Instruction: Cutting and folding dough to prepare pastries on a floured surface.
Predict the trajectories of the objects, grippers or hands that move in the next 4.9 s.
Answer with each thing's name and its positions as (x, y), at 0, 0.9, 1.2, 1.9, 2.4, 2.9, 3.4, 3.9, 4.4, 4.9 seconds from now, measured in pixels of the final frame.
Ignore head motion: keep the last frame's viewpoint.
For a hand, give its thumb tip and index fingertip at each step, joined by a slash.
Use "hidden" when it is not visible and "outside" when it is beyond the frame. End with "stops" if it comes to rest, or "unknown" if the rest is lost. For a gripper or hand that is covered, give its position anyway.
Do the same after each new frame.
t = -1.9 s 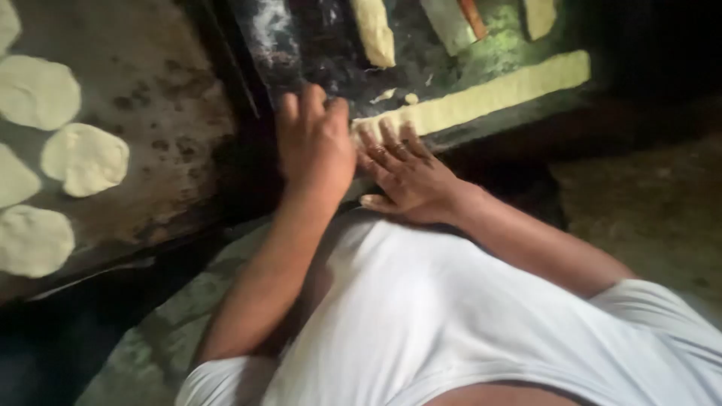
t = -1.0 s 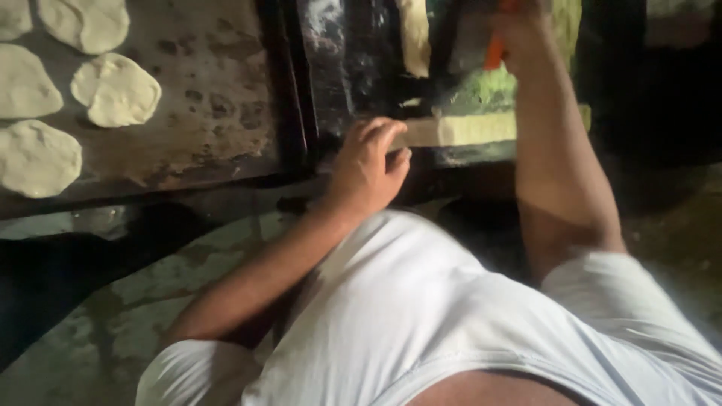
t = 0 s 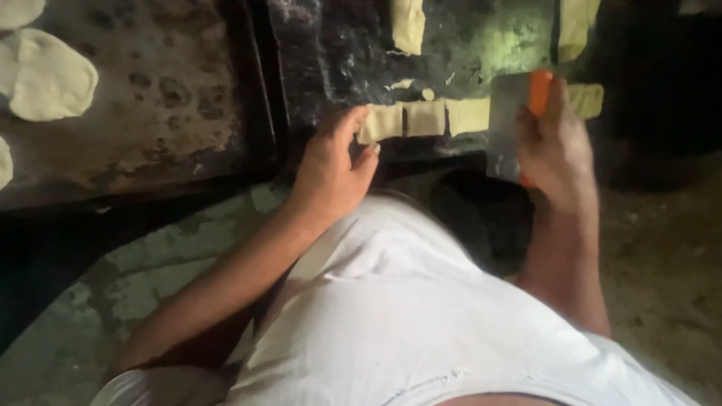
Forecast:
dough scraper with orange handle: (519, 124) (616, 91) (606, 77) (547, 1) stops
cut dough piece: (381, 122) (362, 118) (356, 115) (383, 81) (355, 82) (350, 84) (410, 108) (433, 120) (473, 117) (486, 108)
small dough scrap: (428, 94) (428, 94) (428, 94) (435, 78) hidden hidden hidden hidden hidden hidden
thin dough scrap: (402, 83) (402, 83) (402, 83) (402, 83) (426, 83) hidden hidden hidden hidden hidden
left hand: (374, 142)/(364, 104) (347, 114)/(355, 98) (342, 121)/(351, 101) (378, 94)/(383, 82) (362, 95)/(354, 66) (349, 91)/(351, 73) (417, 131)/(418, 113) (421, 104)/(431, 101) (462, 139)/(453, 114) (485, 108)/(490, 99)
right hand: (513, 104)/(534, 71) (619, 84)/(642, 58) unknown

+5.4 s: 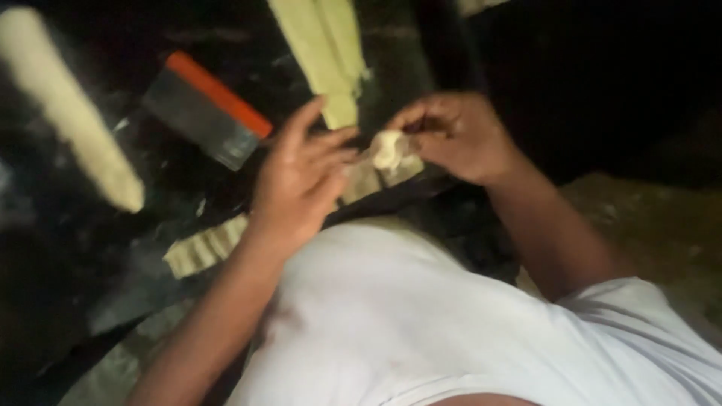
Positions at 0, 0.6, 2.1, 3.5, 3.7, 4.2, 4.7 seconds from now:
cut dough piece: (389, 149) (551, 53) outside hidden hidden hidden hidden
cut dough piece: (190, 255) (190, 255) (190, 255) (242, 180) (250, 176) (242, 170) (306, 162)
left hand: (344, 170)/(321, 102) (322, 136)/(324, 118) (270, 171)/(271, 160) (253, 192)/(242, 171) (252, 189)/(244, 165) (247, 174)/(236, 156) (314, 177)/(310, 154)
right hand: (413, 142)/(402, 126) (589, 39)/(589, 30) (483, 14)/(490, 7) (431, 47)/(420, 42) (446, 28)/(438, 10) (443, 72)/(434, 65) (304, 155)/(294, 136)

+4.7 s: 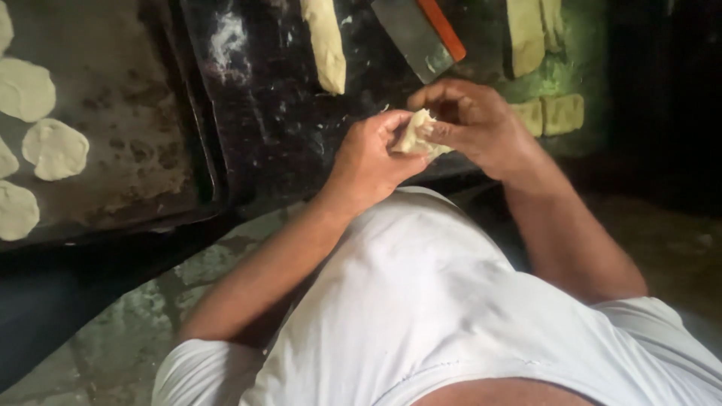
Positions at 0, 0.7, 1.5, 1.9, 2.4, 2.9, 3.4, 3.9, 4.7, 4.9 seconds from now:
cut dough piece: (420, 134) (415, 131) (427, 121) (414, 119) (403, 120) (465, 108) (470, 91) outside (721, 36) hidden
left hand: (423, 151)/(427, 128) (407, 134)/(411, 121) (422, 144)/(416, 138) (415, 136)/(416, 128) (408, 121)/(413, 104) (409, 123)/(406, 74) (395, 114)/(401, 86) (410, 106)/(411, 85) (401, 102)/(399, 92) (383, 100)/(383, 91)
right hand: (422, 126)/(419, 106) (431, 135)/(432, 128) (438, 132)/(445, 101) (421, 112)/(430, 105) (415, 153)/(417, 144) (479, 101)/(481, 92) (465, 101)/(472, 70) outside (709, 51)/(712, 44) outside

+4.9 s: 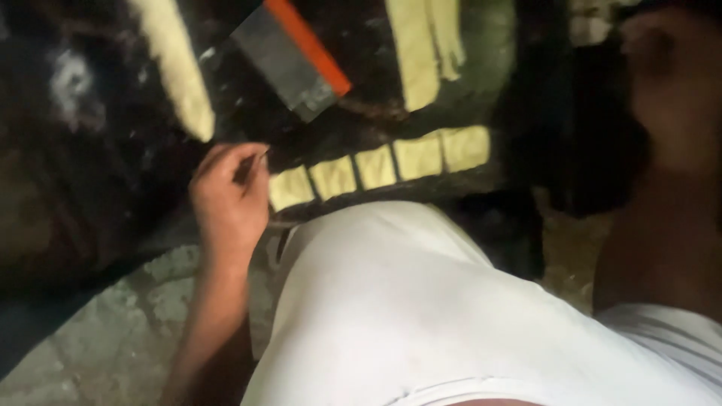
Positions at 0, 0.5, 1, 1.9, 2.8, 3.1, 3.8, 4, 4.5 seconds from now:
cut dough piece: (291, 187) (330, 174) (282, 175) (308, 182) (319, 194) (323, 188) (321, 171) (336, 178) (417, 90)
left hand: (266, 156)/(263, 148) (330, 183)/(320, 172) (288, 177)/(271, 159) (326, 193)/(326, 181) (325, 202)/(293, 170) (329, 196)/(284, 123) (319, 167)/(329, 153) (330, 173)/(335, 155) (316, 163)/(318, 124)
right hand: (634, 40)/(632, 38) (488, 80)/(482, 74) (516, 22)/(518, 7) (318, 176)/(315, 154) (344, 157)/(348, 155) (345, 172)/(346, 160) (336, 197)/(334, 191) (342, 175)/(339, 164) (440, 79)/(436, 74)

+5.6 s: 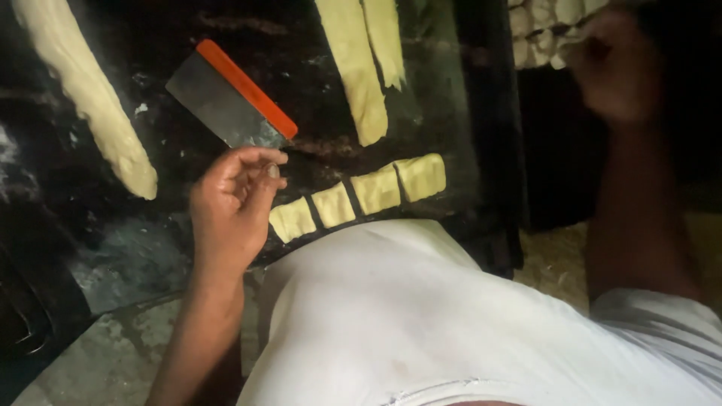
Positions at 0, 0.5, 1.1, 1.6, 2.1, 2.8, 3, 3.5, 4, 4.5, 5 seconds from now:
cut dough piece: (292, 220) (292, 220) (318, 183) (311, 179) (285, 175) (290, 180) (282, 177) (290, 184) (296, 163) (369, 147) (607, 34)
small dough scrap: hidden hidden hidden (423, 22) (363, 144) hidden hidden hidden hidden hidden hidden
left hand: (272, 171)/(271, 155) (257, 179)/(256, 165) (297, 181)/(280, 166) (304, 195)/(290, 185) (274, 185)/(256, 178) (277, 194)/(286, 179) (269, 187)/(282, 173) (276, 207)/(251, 213) (292, 179)/(305, 158) (338, 181)/(311, 111) (327, 158)/(325, 129)
right hand: (582, 50)/(597, 36) (569, 32)/(572, 30) (487, 68)/(479, 52) (425, 43)/(423, 24) (384, 145)/(373, 130) (284, 181)/(288, 169) (293, 206)/(283, 189) (287, 193)/(280, 176) (304, 201)/(298, 186) (392, 153)/(385, 130) (619, 54)/(627, 17)

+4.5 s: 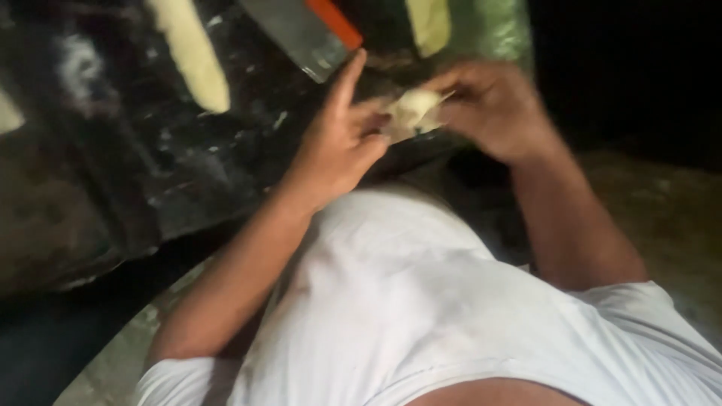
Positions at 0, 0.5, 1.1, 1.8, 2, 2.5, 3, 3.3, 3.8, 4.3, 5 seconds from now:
cut dough piece: (414, 109) outside outside hidden hidden hidden hidden hidden hidden hidden hidden
cut dough piece: (383, 139) (383, 139) (383, 139) (385, 121) (314, 139) (280, 160) (286, 162) (289, 137) (284, 94) (276, 91) (204, 146)
left hand: (387, 139)/(362, 65) (375, 117)/(374, 87) (371, 111)/(368, 92) (361, 132)/(354, 107) (364, 151)/(361, 128) (331, 119)/(345, 114) (363, 145)/(345, 138) (366, 136)/(374, 113) (328, 111)/(325, 88) (320, 106)/(316, 83) (327, 117)/(334, 107)
right hand: (441, 113)/(435, 88) (681, 19)/outside outside (409, 126)/(408, 110) (377, 135)/(369, 107) (346, 148)/(344, 124) (373, 130)/(373, 114) (360, 155)/(373, 121) (461, 10)/outside (473, 19)/(471, 12) (345, 131)/(336, 117)

